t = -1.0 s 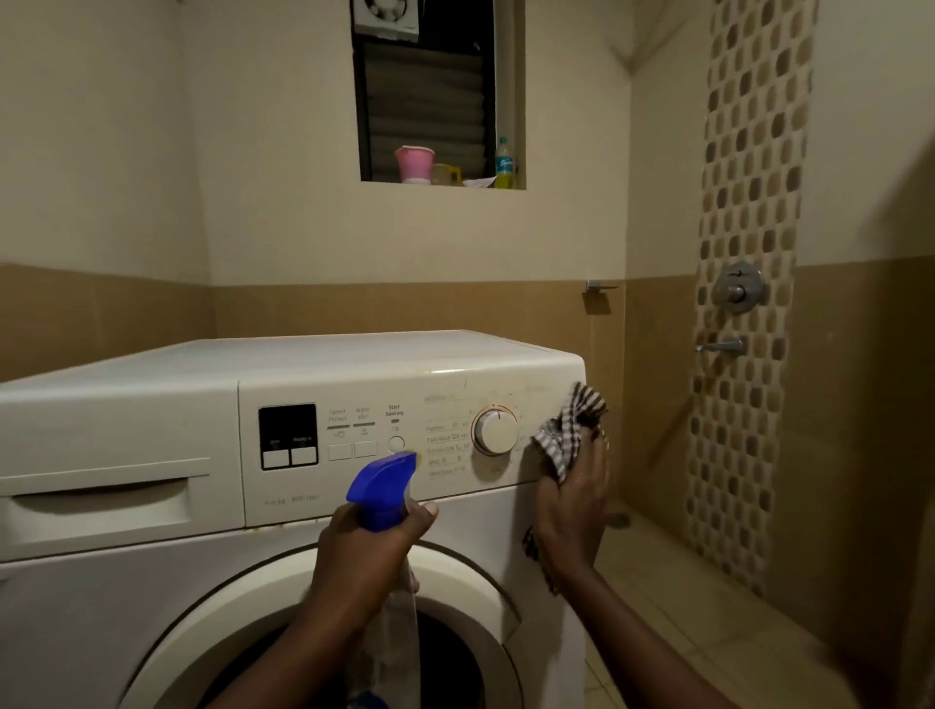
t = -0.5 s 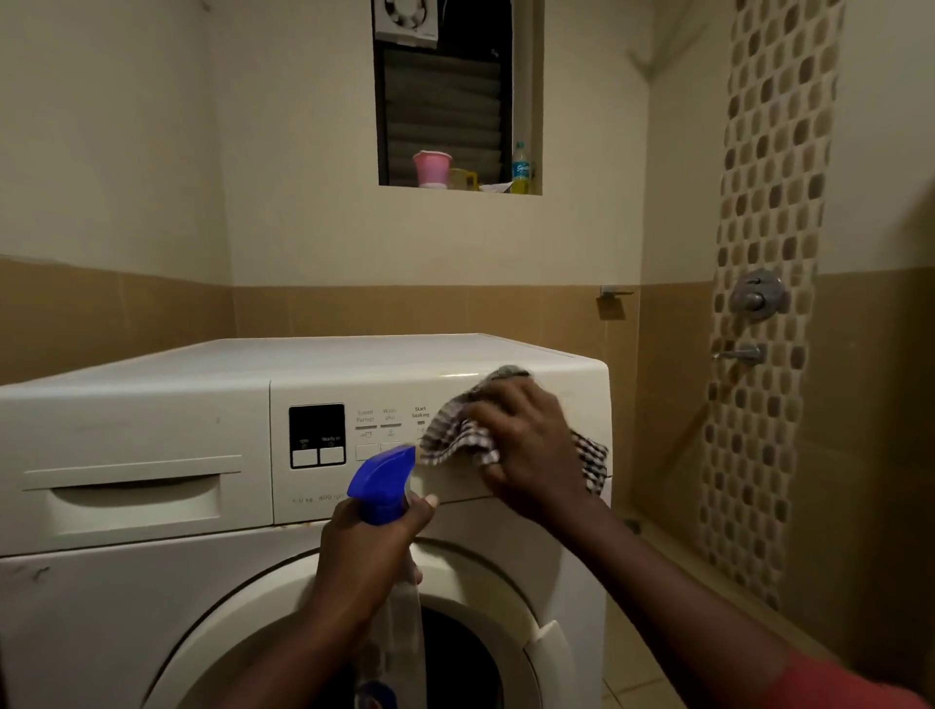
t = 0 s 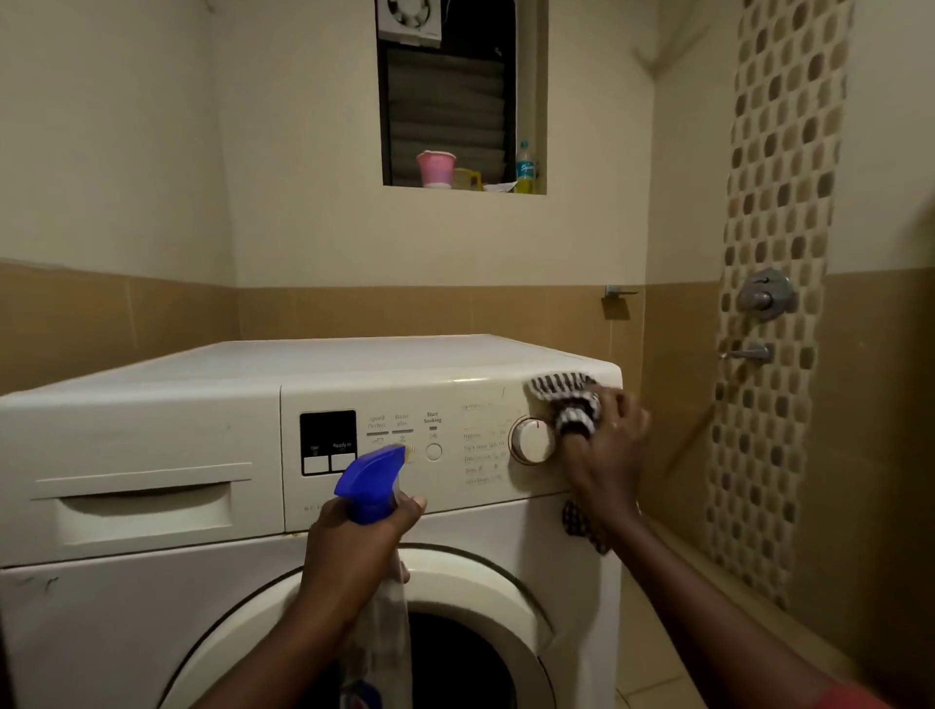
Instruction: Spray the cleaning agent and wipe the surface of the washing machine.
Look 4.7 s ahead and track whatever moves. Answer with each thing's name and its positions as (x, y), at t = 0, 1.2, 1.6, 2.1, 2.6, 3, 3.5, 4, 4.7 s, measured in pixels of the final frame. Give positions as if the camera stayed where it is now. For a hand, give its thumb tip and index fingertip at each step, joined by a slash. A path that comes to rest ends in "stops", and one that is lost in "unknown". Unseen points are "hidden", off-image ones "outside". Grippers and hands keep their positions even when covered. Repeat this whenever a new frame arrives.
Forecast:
clear spray bottle with blue nozzle: (375, 599) (372, 632) (359, 629) (368, 623) (474, 593) (473, 632) (425, 632) (404, 632) (387, 645)
black and white checkered cloth: (573, 417) (511, 419) (510, 503) (578, 477) (593, 497) (574, 452) (517, 435) (513, 451) (511, 470)
left hand: (426, 496)/(397, 504) (411, 515)/(386, 521) (415, 516)/(382, 519) (404, 513)/(388, 524) (531, 472)/(501, 493) (533, 514)/(497, 523) (472, 513)/(446, 522) (455, 516)/(431, 525) (439, 521)/(410, 532)
right hand: (575, 426)/(587, 393) (476, 444)/(476, 374) (537, 535)/(521, 470) (586, 493)/(602, 429) (630, 473)/(647, 434) (586, 439)/(589, 380) (508, 448)/(515, 400) (507, 493)/(508, 422) (500, 488)/(502, 452)

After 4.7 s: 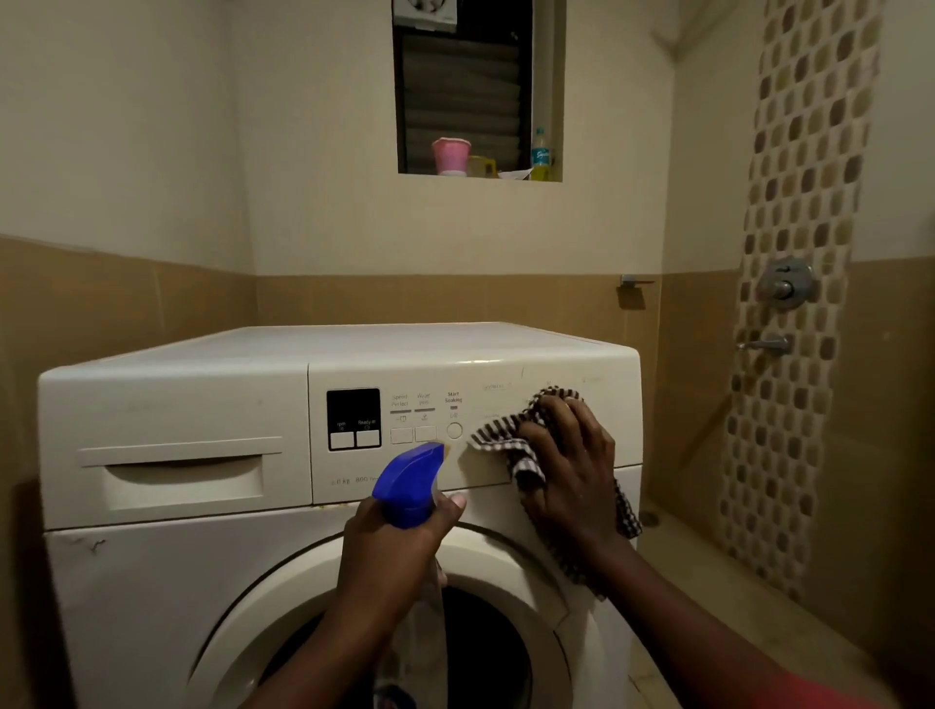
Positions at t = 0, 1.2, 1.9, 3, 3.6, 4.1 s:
clear spray bottle with blue nozzle: (413, 602) (429, 617) (710, 596) outside outside outside
black and white checkered cloth: (529, 446) (536, 465) (788, 508) hidden outside outside
left hand: (462, 489)/(434, 500) (476, 500)/(448, 507) (742, 482)/(720, 495) outside outside outside
right hand: (518, 464)/(520, 428) (542, 460)/(565, 418) (804, 444)/(813, 419) unknown

